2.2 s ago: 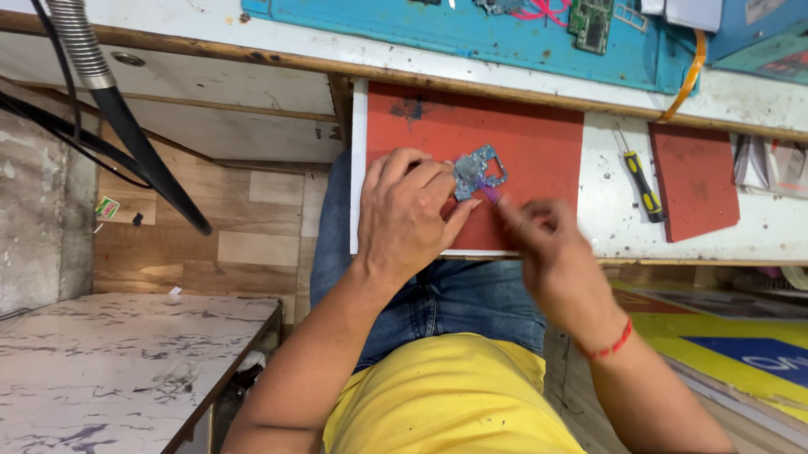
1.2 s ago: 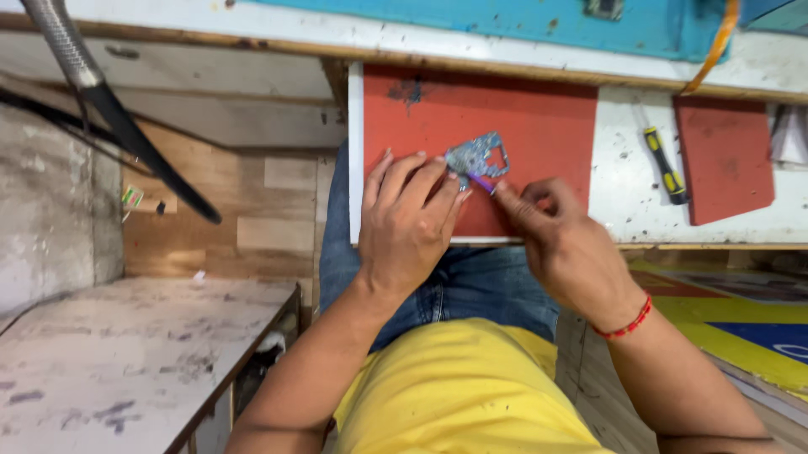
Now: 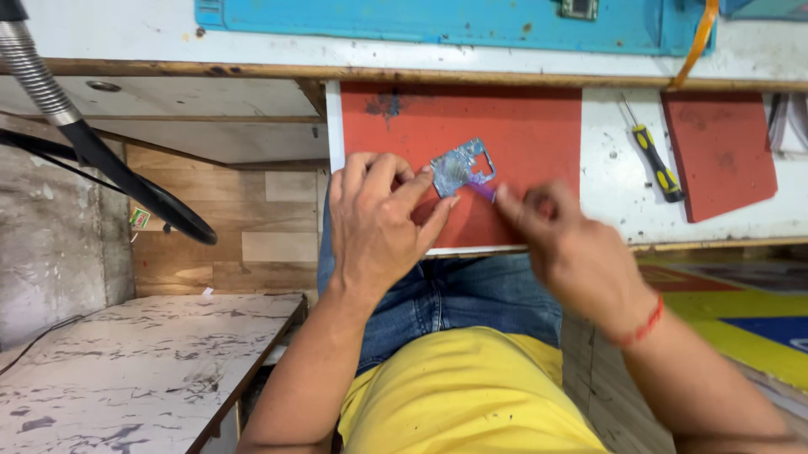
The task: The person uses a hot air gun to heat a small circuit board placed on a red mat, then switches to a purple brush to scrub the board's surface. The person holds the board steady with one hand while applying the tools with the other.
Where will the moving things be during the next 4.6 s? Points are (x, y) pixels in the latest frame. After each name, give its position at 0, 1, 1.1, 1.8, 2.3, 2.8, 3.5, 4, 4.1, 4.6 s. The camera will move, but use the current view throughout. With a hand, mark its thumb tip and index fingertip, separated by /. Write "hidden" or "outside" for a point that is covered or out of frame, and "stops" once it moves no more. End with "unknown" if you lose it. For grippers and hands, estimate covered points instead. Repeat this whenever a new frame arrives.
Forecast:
purple brush: (481, 189) (488, 179) (479, 179) (494, 150) (476, 174) (468, 189) (483, 191) (497, 153) (471, 178) (497, 184)
right hand: (533, 226)/(500, 191) (530, 223)/(495, 184) (542, 222)/(507, 177) (539, 218)/(503, 172) (528, 220)/(491, 181) (532, 224)/(497, 181) (539, 225)/(502, 183) (541, 208)/(505, 168) (534, 217)/(495, 176) (552, 227)/(511, 181)

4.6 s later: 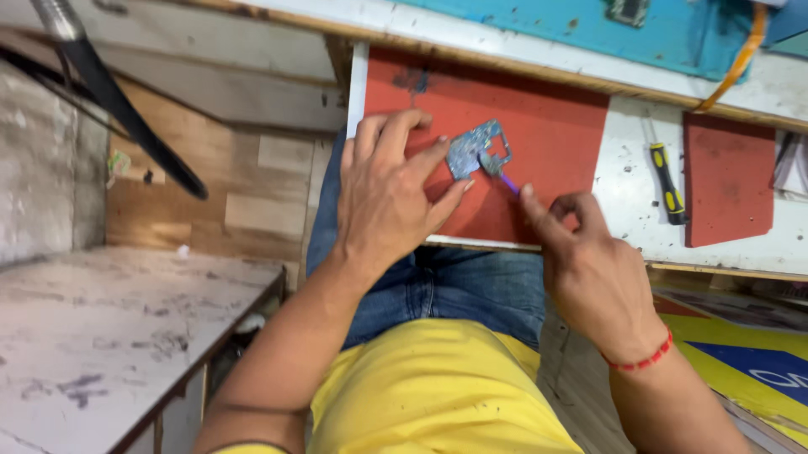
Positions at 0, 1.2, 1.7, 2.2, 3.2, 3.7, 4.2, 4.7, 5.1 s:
small blue circuit board: (476, 149) (474, 174) (471, 152) (473, 154) (467, 156) (466, 158) (482, 158) stops
purple brush: (508, 182) (489, 190) (475, 175) (479, 183) (512, 176) (497, 158) (486, 180) (477, 193) (482, 187)
left hand: (458, 192)/(440, 150) (464, 196)/(438, 125) (455, 192)/(437, 158) (456, 195)/(438, 162) (455, 193)/(437, 161) (458, 196)/(440, 153) (467, 195)/(445, 159) (466, 195)/(446, 141) (468, 192)/(451, 156)
right hand: (554, 230)/(522, 180) (523, 225)/(495, 180) (533, 219)/(499, 173) (543, 219)/(510, 171) (557, 227)/(527, 182) (530, 223)/(502, 176) (536, 233)/(505, 178) (533, 237)/(499, 184) (538, 231)/(506, 181)

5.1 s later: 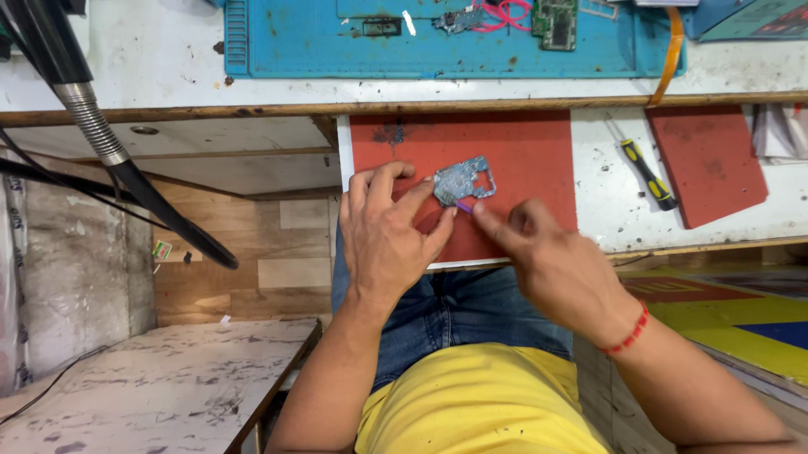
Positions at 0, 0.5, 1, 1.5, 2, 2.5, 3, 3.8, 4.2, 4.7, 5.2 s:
purple brush: (465, 206) (459, 185) (470, 200) (475, 197) (470, 188) (471, 180) (471, 179) (489, 188) (475, 176) (477, 186) (468, 199)
left hand: (451, 213)/(430, 184) (453, 209)/(429, 185) (450, 222)/(434, 182) (463, 210)/(436, 173) (462, 208)/(426, 180) (464, 207)/(422, 174) (462, 208)/(422, 166) (453, 207)/(432, 187) (453, 209)/(433, 182) stops
right hand: (524, 237)/(485, 197) (522, 238)/(481, 196) (519, 244)/(481, 204) (529, 227)/(495, 189) (523, 223)/(489, 185) (515, 217)/(481, 180) (518, 223)/(483, 185) (533, 214)/(502, 180) (525, 218)/(490, 185) (526, 224)/(486, 192) (521, 224)/(486, 191)

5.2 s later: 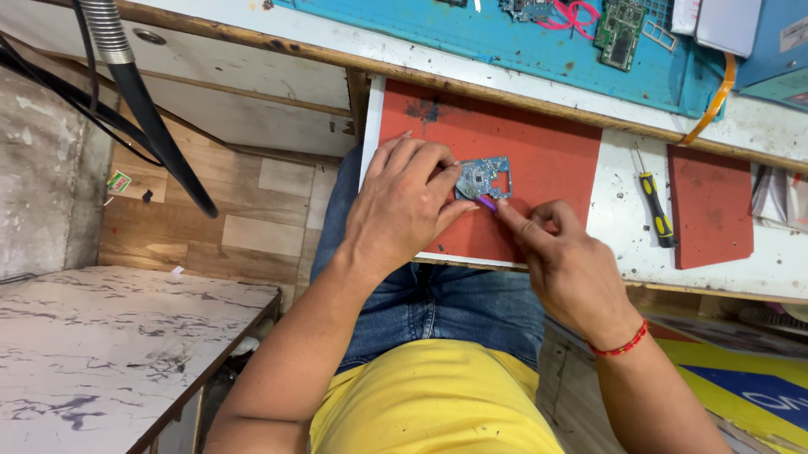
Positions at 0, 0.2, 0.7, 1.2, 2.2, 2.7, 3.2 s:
purple brush: (486, 202) (480, 204) (475, 210) (480, 212) (492, 195) (508, 202) (473, 165)
right hand: (533, 239)/(508, 198) (529, 239)/(503, 199) (526, 248)/(496, 205) (532, 253)/(500, 207) (534, 240)/(507, 202) (538, 242)/(514, 200) (524, 229)/(492, 184)

